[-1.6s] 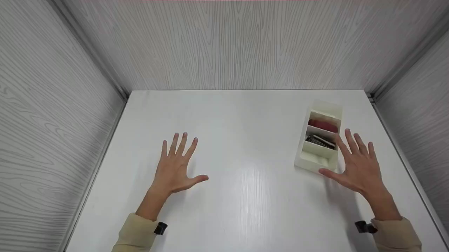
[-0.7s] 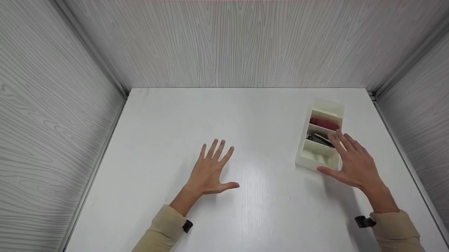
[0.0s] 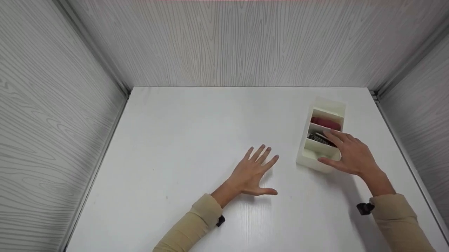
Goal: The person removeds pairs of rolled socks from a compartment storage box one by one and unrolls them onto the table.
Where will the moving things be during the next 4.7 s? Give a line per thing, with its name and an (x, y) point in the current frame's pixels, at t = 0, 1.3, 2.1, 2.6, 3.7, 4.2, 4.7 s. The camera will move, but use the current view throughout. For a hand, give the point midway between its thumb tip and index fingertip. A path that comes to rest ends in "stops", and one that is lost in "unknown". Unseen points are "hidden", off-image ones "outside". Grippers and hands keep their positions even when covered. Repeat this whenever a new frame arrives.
black and grey striped sock: (320, 139) (320, 139) (318, 136) (317, 137) (317, 136) (324, 134) (311, 133)
black and grey striped sock: (320, 139) (320, 139) (318, 136) (317, 137) (317, 136) (324, 134) (311, 133)
right hand: (319, 142) (320, 133) (317, 135) (313, 135) (313, 134) (317, 127) (307, 125)

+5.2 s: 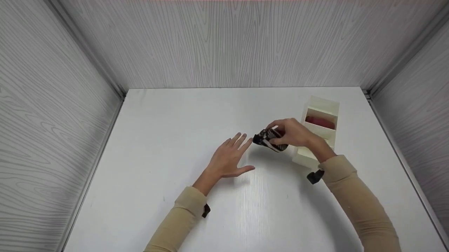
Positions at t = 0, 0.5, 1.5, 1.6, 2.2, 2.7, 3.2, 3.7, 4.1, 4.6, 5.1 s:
black and grey striped sock: hidden (248, 151) (218, 162) (215, 162) (198, 165) (184, 171) (181, 172) (182, 174) stops
black and grey striped sock: hidden (248, 151) (218, 162) (215, 162) (198, 165) (184, 171) (181, 172) (182, 174) (181, 174) (181, 172) (180, 170)

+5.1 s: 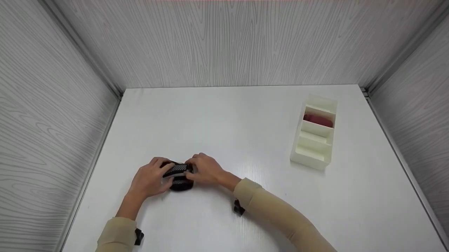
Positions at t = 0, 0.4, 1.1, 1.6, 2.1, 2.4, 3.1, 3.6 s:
left hand: (171, 167) (171, 163) (172, 157) (174, 155) (178, 150) (178, 148) (176, 149) (178, 145)
right hand: (183, 165) (183, 162) (184, 158) (186, 156) (187, 152) (186, 152) (187, 149) (188, 147)

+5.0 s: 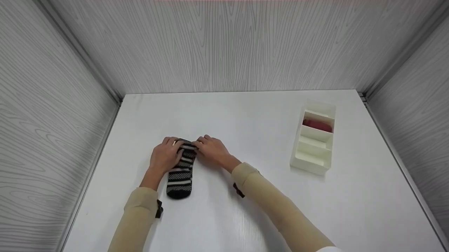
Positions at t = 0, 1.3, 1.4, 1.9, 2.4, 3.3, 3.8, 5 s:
left hand: (180, 142) (182, 147) (182, 146) (185, 140) (186, 140) (180, 147) (176, 165) (175, 176)

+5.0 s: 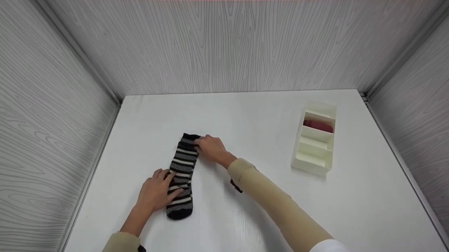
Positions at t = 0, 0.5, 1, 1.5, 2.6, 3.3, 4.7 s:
black and grey striped sock: (182, 178) (175, 176) (174, 175) (174, 174) (198, 173) (202, 174) (203, 174)
left hand: (175, 178) (169, 177) (171, 193) (174, 206) (197, 204) (203, 205) (204, 194)
right hand: (192, 143) (189, 142) (187, 142) (186, 139) (205, 130) (213, 133) (206, 142)

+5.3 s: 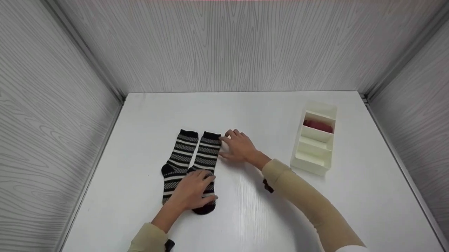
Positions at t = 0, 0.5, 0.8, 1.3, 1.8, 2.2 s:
left hand: (213, 183) (238, 172) (257, 165) (282, 159) (296, 156) (296, 157)
right hand: (216, 142) (245, 137) (268, 132) (300, 124) (313, 120) (314, 120)

